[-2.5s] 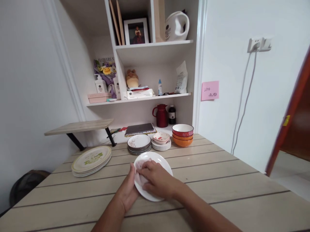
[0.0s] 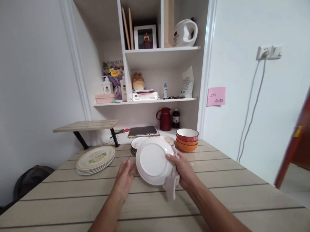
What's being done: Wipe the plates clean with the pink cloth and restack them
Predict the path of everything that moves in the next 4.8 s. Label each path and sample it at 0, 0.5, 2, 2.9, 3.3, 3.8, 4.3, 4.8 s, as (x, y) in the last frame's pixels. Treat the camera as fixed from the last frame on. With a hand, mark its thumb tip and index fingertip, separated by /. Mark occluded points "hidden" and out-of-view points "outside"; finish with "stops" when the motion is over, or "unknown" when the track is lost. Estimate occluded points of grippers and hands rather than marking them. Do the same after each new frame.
plain white plate: (155, 162) (148, 167) (160, 181) (141, 160) (141, 161) (160, 181) (157, 181) (158, 179)
pale pink cloth: (171, 180) (174, 182) (156, 159) (155, 155) (149, 162) (159, 157) (149, 171) (160, 168)
left hand: (131, 161)/(131, 157) (141, 168)/(143, 162) (152, 179)/(154, 172) (138, 164)/(135, 156) (136, 165)/(138, 157) (149, 173)/(156, 170) (136, 163)/(153, 167) (143, 168)/(152, 168)
right hand: (167, 155)/(166, 149) (167, 152)/(166, 153) (153, 161)/(147, 157) (158, 165)/(150, 157) (148, 182)/(135, 169) (162, 162)/(157, 147) (151, 184)/(140, 188) (161, 168)/(154, 160)

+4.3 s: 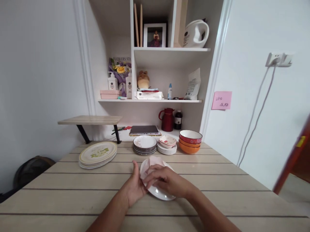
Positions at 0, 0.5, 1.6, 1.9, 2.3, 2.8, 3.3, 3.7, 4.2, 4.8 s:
plain white plate: (159, 180) (160, 178) (158, 161) (163, 166) (163, 159) (153, 169) (158, 176) (156, 173) stops
pale pink cloth: (153, 169) (162, 167) (173, 166) (186, 163) (181, 174) (174, 178) (184, 149) (159, 167) (151, 170) (162, 176)
left hand: (139, 161)/(156, 165) (145, 165)/(154, 167) (155, 174)/(157, 164) (153, 178)/(168, 173) (141, 159)/(130, 145) (150, 170)/(150, 163) (153, 179)/(154, 170) (152, 170)/(154, 166) (149, 166)/(156, 166) (148, 165)/(154, 165)
right hand: (155, 182)/(144, 184) (164, 167)/(156, 159) (171, 159)/(170, 155) (180, 147)/(171, 148) (172, 160)/(167, 151) (162, 166)/(159, 155) (181, 147)/(186, 138) (166, 174)/(159, 155) (155, 181)/(147, 169) (168, 184)/(163, 174)

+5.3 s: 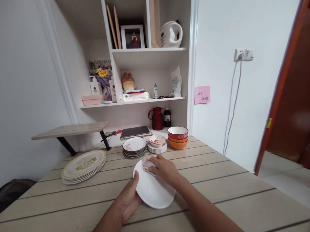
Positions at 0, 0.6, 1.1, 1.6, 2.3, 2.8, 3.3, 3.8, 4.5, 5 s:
plain white plate: (155, 182) (152, 183) (152, 182) (153, 183) (153, 182) (157, 183) (151, 177) (160, 179) (154, 188) (154, 186)
pale pink cloth: (149, 164) (143, 184) (158, 169) (143, 177) (157, 192) (155, 163) (140, 188) (162, 168) (151, 170) (151, 167)
left hand: (139, 171)/(149, 171) (134, 170)/(151, 169) (138, 171)/(149, 170) (134, 170)/(151, 168) (133, 169)/(151, 168) (141, 173)/(148, 168) (130, 167)/(148, 166) (136, 168)/(145, 167) (136, 169)/(144, 167) (138, 167)/(149, 166)
right hand: (150, 169)/(149, 163) (144, 191)/(138, 176) (162, 172)/(158, 167) (142, 179)/(139, 172) (155, 199)/(147, 189) (157, 164)/(153, 158) (143, 192)/(135, 180) (163, 166)/(160, 163) (153, 169)/(150, 167) (152, 166)/(149, 163)

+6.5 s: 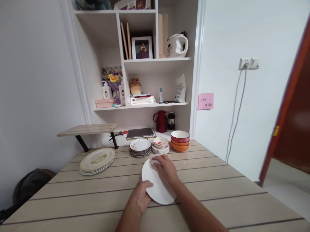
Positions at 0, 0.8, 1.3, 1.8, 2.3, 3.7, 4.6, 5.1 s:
plain white plate: (160, 180) (163, 181) (155, 176) (142, 172) (155, 175) (153, 175) (156, 176) (159, 180)
pale pink cloth: (155, 164) (156, 164) (163, 165) (148, 183) (162, 163) (158, 166) (159, 168) (148, 171)
left hand: (155, 186)/(154, 171) (157, 186)/(156, 171) (152, 182)/(149, 169) (138, 171)/(138, 165) (149, 172)/(149, 167) (138, 168)/(149, 165) (141, 168)/(150, 165) (142, 166)/(154, 166)
right hand: (156, 164)/(152, 160) (156, 166)/(151, 161) (164, 165)/(160, 160) (149, 186)/(143, 183) (162, 164)/(160, 160) (160, 168)/(156, 163) (160, 169)/(156, 165) (149, 175)/(144, 170)

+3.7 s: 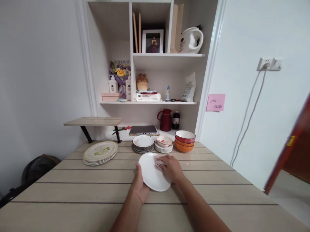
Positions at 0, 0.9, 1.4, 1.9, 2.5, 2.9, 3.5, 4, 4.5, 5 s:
plain white plate: (155, 172) (158, 173) (161, 177) (157, 175) (156, 174) (159, 177) (151, 173) (159, 177) (164, 181) (158, 175)
pale pink cloth: (160, 164) (161, 165) (151, 167) (164, 167) (150, 173) (161, 160) (154, 182) (164, 163) (151, 173) (163, 171)
left hand: (140, 163)/(151, 162) (143, 163)/(152, 162) (145, 162)/(156, 163) (148, 165)/(152, 166) (146, 165)/(152, 165) (149, 166)/(153, 168) (143, 166)/(148, 166) (150, 168)/(152, 167) (146, 163)/(158, 165) (143, 164)/(154, 164)
right hand: (162, 166)/(158, 161) (162, 167)/(159, 162) (150, 172)/(146, 166) (164, 168)/(163, 163) (153, 177)/(146, 167) (164, 164)/(162, 160) (159, 189)/(152, 183) (167, 165)/(164, 161) (149, 179)/(143, 169) (168, 175)/(160, 170)

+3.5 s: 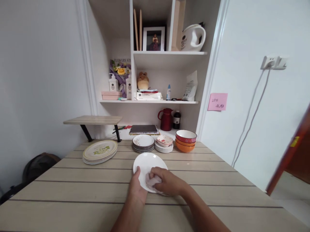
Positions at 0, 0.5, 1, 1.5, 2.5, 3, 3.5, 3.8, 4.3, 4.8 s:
plain white plate: (151, 173) (159, 177) (163, 180) (158, 175) (156, 174) (164, 178) (156, 172) (155, 173) (162, 178) (153, 172)
pale pink cloth: (154, 182) (164, 162) (150, 173) (163, 171) (166, 173) (153, 166) (162, 167) (166, 184) (157, 162) (160, 177)
left hand: (142, 166)/(148, 166) (150, 167)/(152, 166) (146, 162)/(158, 164) (142, 163)/(153, 163) (140, 163)/(151, 162) (149, 163)/(154, 163) (148, 167)/(147, 162) (147, 167)/(144, 162) (150, 163)/(154, 163) (143, 164)/(143, 161)
right hand: (158, 189)/(152, 182) (167, 165)/(164, 160) (149, 178)/(143, 169) (168, 174)/(160, 169) (170, 177)/(161, 173) (155, 169)/(149, 161) (166, 171)/(161, 165) (169, 186)/(164, 181) (159, 163)/(153, 158) (163, 181)/(157, 173)

